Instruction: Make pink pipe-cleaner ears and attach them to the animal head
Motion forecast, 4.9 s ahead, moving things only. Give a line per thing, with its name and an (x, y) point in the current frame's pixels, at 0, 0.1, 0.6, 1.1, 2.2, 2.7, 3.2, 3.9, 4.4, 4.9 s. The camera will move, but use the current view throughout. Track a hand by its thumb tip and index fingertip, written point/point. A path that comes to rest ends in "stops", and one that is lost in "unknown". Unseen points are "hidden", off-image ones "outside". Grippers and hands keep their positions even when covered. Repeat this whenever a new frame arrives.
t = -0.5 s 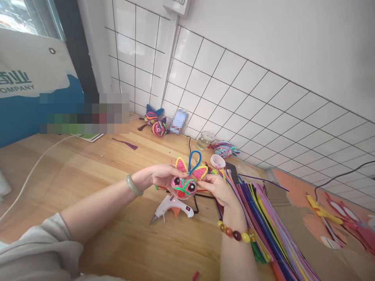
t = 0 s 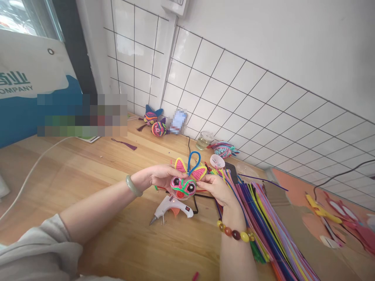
right hand: (196, 184)/(193, 183) (197, 184)/(193, 182) (197, 183)/(192, 182) (197, 184)/(193, 182) (195, 180)/(193, 181) (194, 180)/(192, 182) (194, 180)/(193, 182) (193, 180)/(191, 180) (193, 179)/(188, 177) (191, 179)/(187, 176)

